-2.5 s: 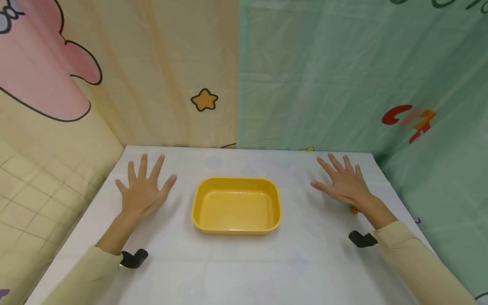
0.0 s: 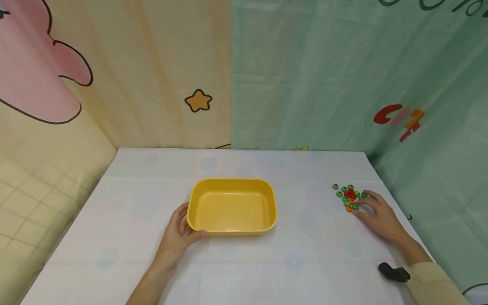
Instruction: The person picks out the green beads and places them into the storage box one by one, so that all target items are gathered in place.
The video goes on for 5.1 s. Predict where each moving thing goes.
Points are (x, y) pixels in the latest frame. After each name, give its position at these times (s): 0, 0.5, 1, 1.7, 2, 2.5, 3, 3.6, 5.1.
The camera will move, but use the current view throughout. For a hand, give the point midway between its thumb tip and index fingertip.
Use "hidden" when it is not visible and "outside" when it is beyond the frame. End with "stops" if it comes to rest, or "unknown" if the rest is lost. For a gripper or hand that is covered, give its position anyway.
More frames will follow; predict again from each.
green bead: (355, 207) (355, 205) (346, 199) (325, 190) (315, 185) (295, 180) (275, 174) (258, 176) (217, 183)
right hand: (356, 210) (355, 207) (347, 198) (324, 192) (313, 188) (294, 182) (273, 177) (255, 179) (214, 187)

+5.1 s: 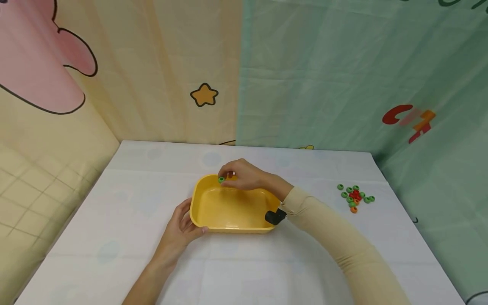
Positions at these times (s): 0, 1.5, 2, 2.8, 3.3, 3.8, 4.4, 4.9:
green bead: (221, 180) (221, 191) stops
right hand: (218, 184) (228, 181) (236, 181) (252, 181) (263, 179) (274, 178) (285, 177) (298, 177)

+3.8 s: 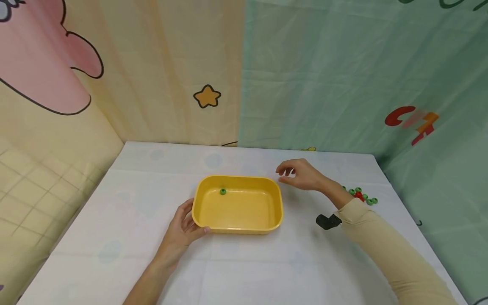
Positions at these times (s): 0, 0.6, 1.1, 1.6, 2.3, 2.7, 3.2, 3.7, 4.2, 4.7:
right hand: (276, 178) (287, 178) (300, 178) (315, 178) (331, 183) (342, 185) (353, 186) (366, 189) (377, 195) (376, 201)

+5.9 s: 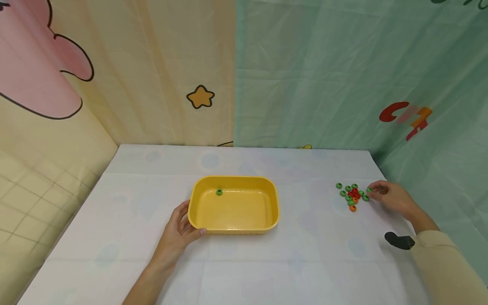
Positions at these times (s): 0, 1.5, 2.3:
green bead: (369, 190) (316, 167) (286, 167)
right hand: (368, 192) (315, 169) (285, 171)

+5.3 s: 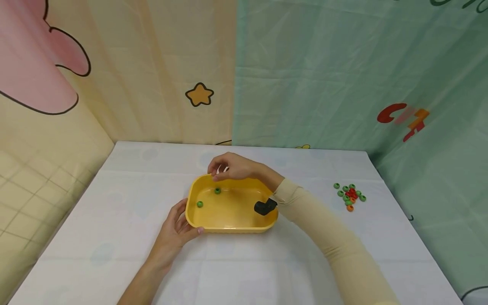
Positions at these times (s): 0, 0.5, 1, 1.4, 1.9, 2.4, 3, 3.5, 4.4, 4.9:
right hand: (208, 178) (219, 177) (233, 174) (246, 173) (261, 171) (278, 169) (306, 171) (328, 172) (362, 185) (360, 200)

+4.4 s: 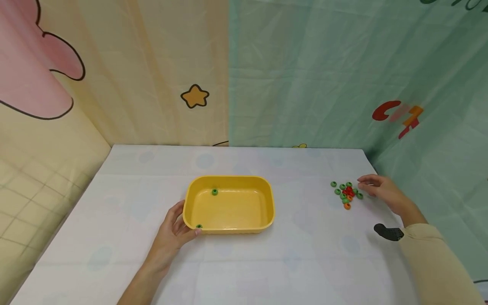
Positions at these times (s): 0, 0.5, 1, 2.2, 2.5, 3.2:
green bead: (360, 196) (360, 196) (363, 192) (325, 173) (314, 173) (286, 171)
right hand: (358, 183) (357, 198) (361, 195) (323, 177) (312, 176) (286, 175)

